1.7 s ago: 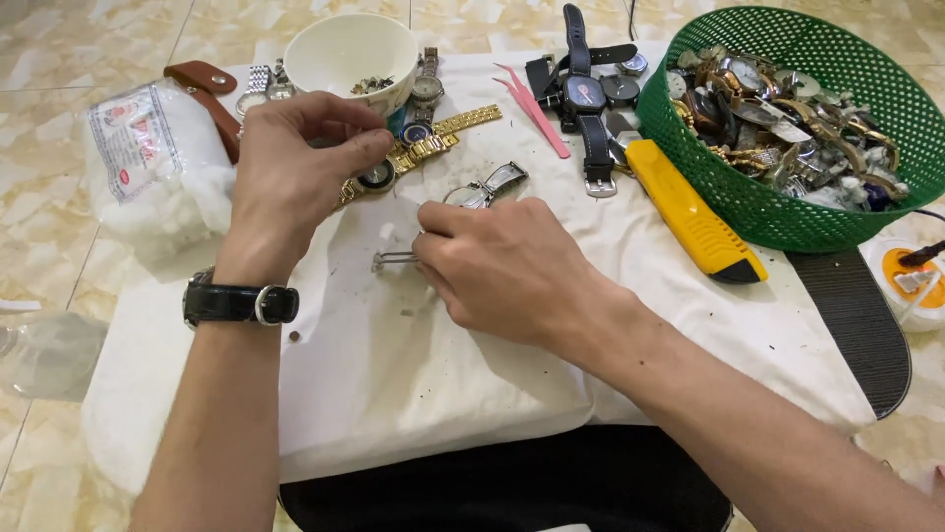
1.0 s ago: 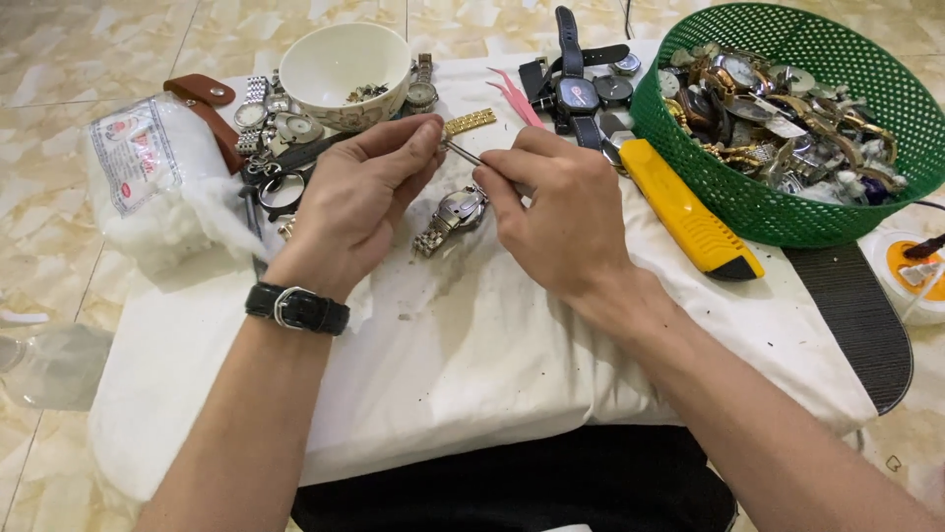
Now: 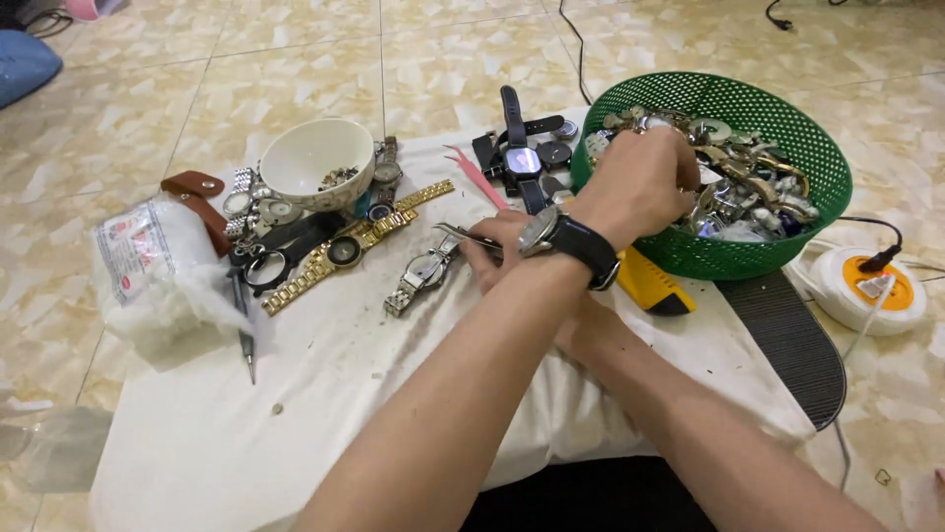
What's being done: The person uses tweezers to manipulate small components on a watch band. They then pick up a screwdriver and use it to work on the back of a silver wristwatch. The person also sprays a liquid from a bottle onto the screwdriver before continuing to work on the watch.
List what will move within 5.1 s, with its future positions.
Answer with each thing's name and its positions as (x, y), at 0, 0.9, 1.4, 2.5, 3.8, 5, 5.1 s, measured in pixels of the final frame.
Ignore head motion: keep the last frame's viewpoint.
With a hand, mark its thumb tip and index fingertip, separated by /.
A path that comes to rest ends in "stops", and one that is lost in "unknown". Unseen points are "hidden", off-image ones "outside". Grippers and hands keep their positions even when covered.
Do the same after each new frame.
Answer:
metal tweezers: (470, 236) (436, 197) (268, 290) (278, 282) (301, 292) (254, 263) (235, 268)
plastic bag of cotton wool: (160, 278) (160, 278) (140, 260) (177, 240) stops
left hand: (681, 190)/(690, 180) (315, 182)/(302, 163) (231, 289)/(227, 282) (249, 312)/(219, 247) (248, 299)/(243, 284) (166, 310)/(188, 296) (162, 315)/(185, 295)
right hand: (465, 245)/(472, 235) (420, 192)/(419, 180) (259, 320)/(274, 304) (271, 303)/(277, 313) (272, 284)/(297, 307) (251, 278)/(264, 309) (233, 284)/(265, 313)

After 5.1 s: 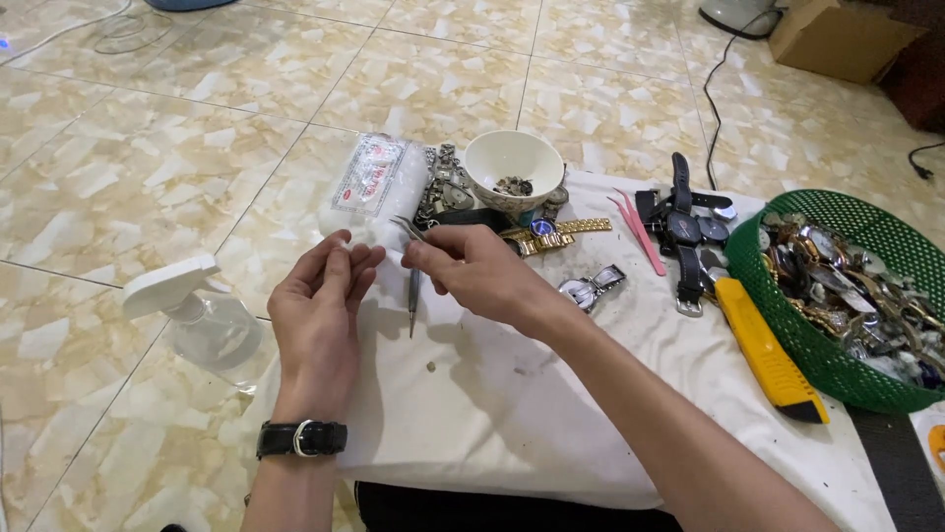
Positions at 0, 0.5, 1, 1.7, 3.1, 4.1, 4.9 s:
metal tweezers: (412, 232) (355, 246) (335, 245) (306, 276) (257, 278) stops
small white cotton wad: (354, 241) (323, 247) (297, 256) (276, 267) (234, 270) stops
left hand: (337, 249)/(353, 238) (296, 251)/(309, 248) (273, 252)/(284, 255) (264, 264)/(275, 244) (247, 290)/(137, 280) (238, 298)/(143, 281) (239, 298)/(142, 282)
right hand: (410, 246)/(417, 278) (359, 256)/(360, 267) (339, 258)/(345, 284) (320, 285)/(327, 290) (269, 294)/(274, 313) stops

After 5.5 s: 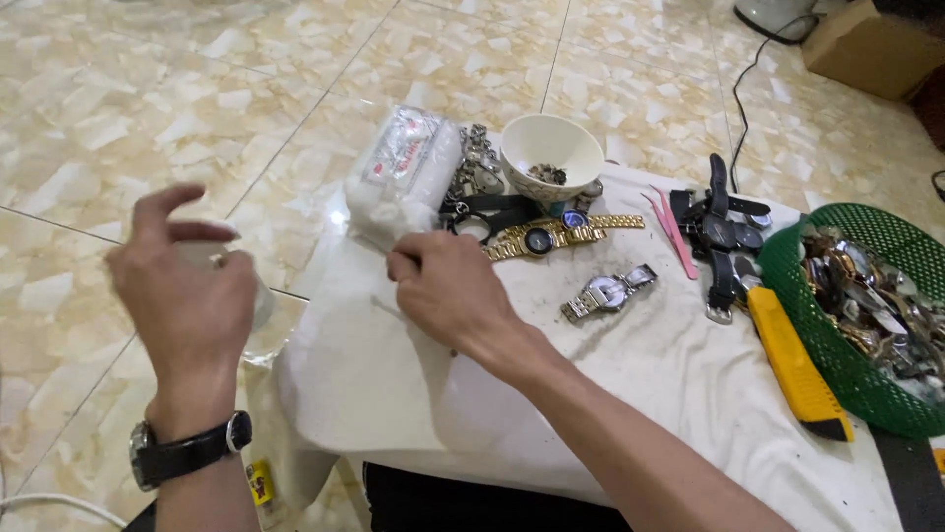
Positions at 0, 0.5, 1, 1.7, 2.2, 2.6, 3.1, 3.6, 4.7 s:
metal tweezers: (406, 246) (520, 243) (584, 255) (625, 257) (643, 271) (642, 294) (651, 281) (632, 287) (628, 291)
small white cotton wad: (390, 229) (507, 222) (577, 232) (616, 232) (627, 251) hidden hidden hidden hidden
left hand: (240, 264)/(198, 190) (337, 259)/(318, 223) (382, 241)/(389, 202) (395, 246)/(418, 212) (576, 311)/(564, 266) (599, 306)/(580, 268) (600, 294)/(580, 269) (601, 292)/(581, 270) (597, 295)/(600, 257)
right hand: (398, 259)/(389, 264) (529, 256)/(514, 268) (592, 274)/(568, 285) (628, 276)/(603, 287) (657, 290)/(646, 285) (645, 304)/(643, 285) (658, 298)/(654, 280) (642, 303)/(635, 287) (640, 310)/(632, 294)

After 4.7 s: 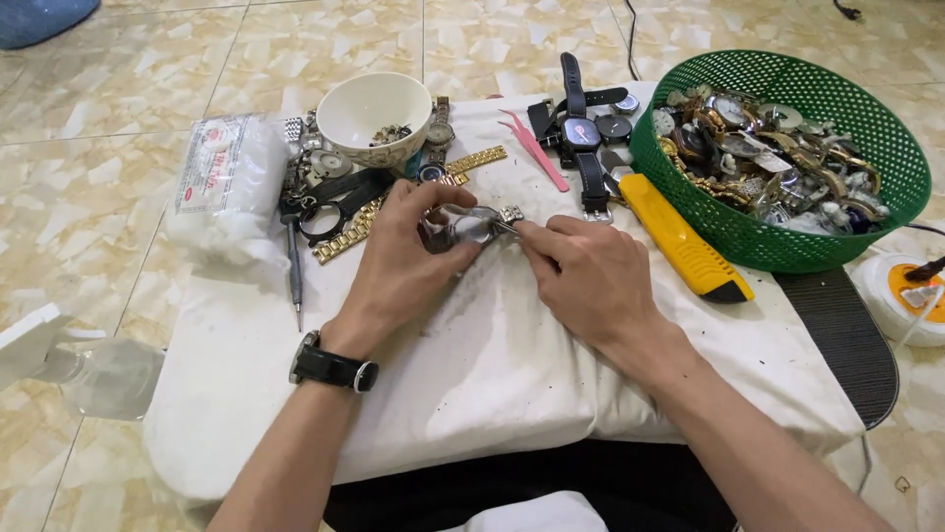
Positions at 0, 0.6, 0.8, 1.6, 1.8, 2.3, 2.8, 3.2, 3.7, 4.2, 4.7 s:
metal tweezers: (511, 229) (501, 232) (512, 237) (517, 244) (516, 249) (522, 234) (520, 226) (518, 235) (522, 227) (515, 228) (508, 228)
silver metal-band wristwatch: (474, 226) (478, 229) (474, 226) (478, 223) (480, 221) (485, 220) (484, 220) (484, 220) (483, 218) (484, 211) (487, 210)
left hand: (479, 245)/(471, 205) (482, 246)/(453, 189) (456, 244)/(443, 190) (466, 246)/(469, 197) (476, 243)/(470, 191) (477, 240)/(471, 201) (477, 240)/(471, 203) (478, 238)/(472, 203) (465, 209)/(462, 186) (462, 224)/(475, 164) (467, 237)/(486, 168)
right hand: (527, 244)/(517, 231) (518, 245)/(508, 235) (520, 253)/(512, 240) (533, 259)/(523, 244) (531, 262)/(520, 246) (542, 252)/(529, 237) (541, 247)/(531, 235) (538, 252)/(528, 238) (539, 245)/(529, 227) (507, 247)/(500, 237) (521, 246)/(514, 236)

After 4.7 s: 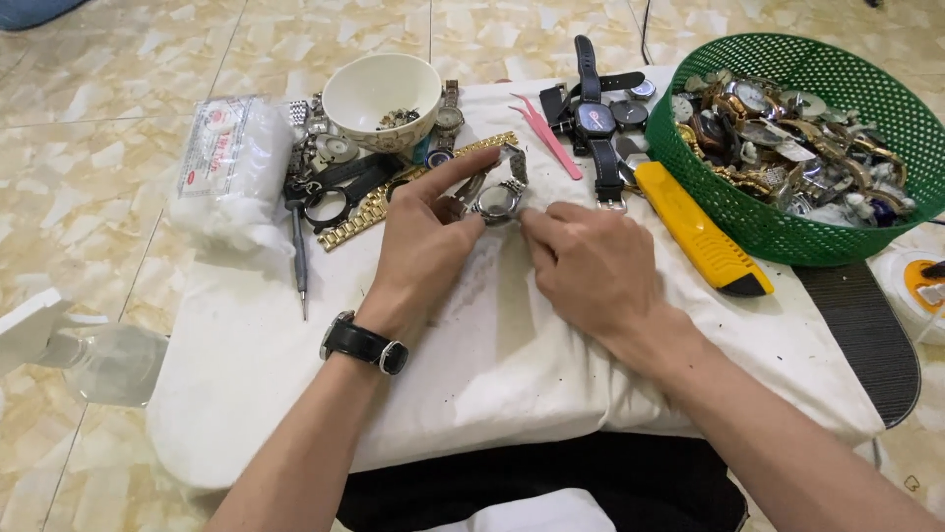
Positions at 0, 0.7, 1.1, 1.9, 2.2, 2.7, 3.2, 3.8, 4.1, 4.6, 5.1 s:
metal tweezers: (518, 216) (516, 219) (524, 224) (514, 212) (510, 197) (518, 206) (523, 203) (527, 207) (524, 202) (522, 204) (511, 222)
left hand: (476, 224)/(496, 154) (470, 212)/(491, 160) (472, 165)/(478, 142) (467, 202)/(502, 128) (453, 189)/(501, 137) (454, 182)/(505, 137) (470, 189)/(514, 149) (470, 191)/(512, 147) (474, 190)/(513, 148) (475, 191)/(514, 147) (450, 176)/(498, 129)
right hand: (532, 235)/(524, 225) (538, 231)/(527, 220) (541, 243)/(531, 228) (534, 230)/(517, 213) (529, 215)/(516, 200) (535, 223)/(520, 208) (547, 222)/(530, 202) (547, 224)/(536, 213) (538, 217)/(528, 202) (536, 220)/(526, 203) (526, 241)/(514, 227)

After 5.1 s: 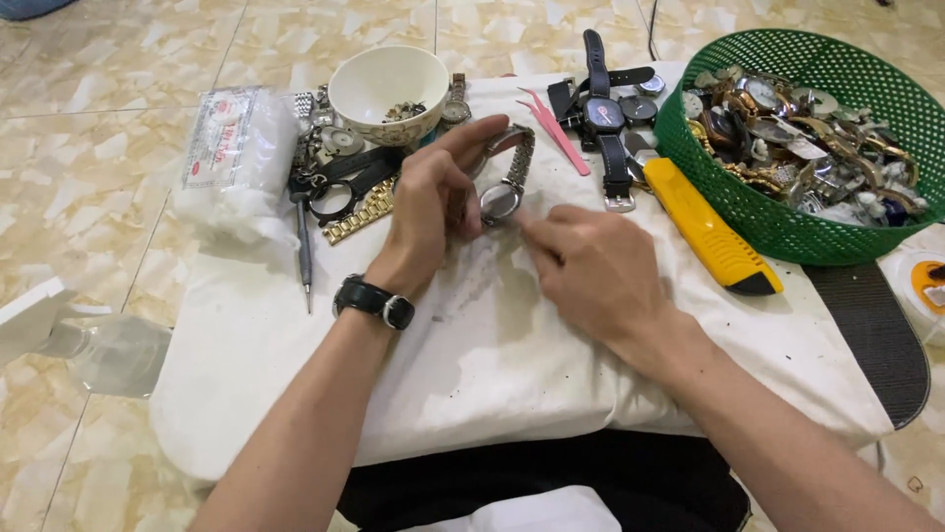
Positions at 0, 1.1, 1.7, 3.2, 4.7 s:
metal tweezers: (515, 219) (510, 217) (516, 212) (538, 210) (515, 201)
left hand: (454, 172)/(503, 125) (462, 165)/(489, 153) (466, 165)/(498, 148) (501, 168)/(507, 159) (506, 202)/(490, 181)
right hand: (530, 238)/(518, 224) (532, 239)/(517, 220) (536, 233)/(522, 216) (552, 225)/(542, 210) (538, 223)/(526, 207)

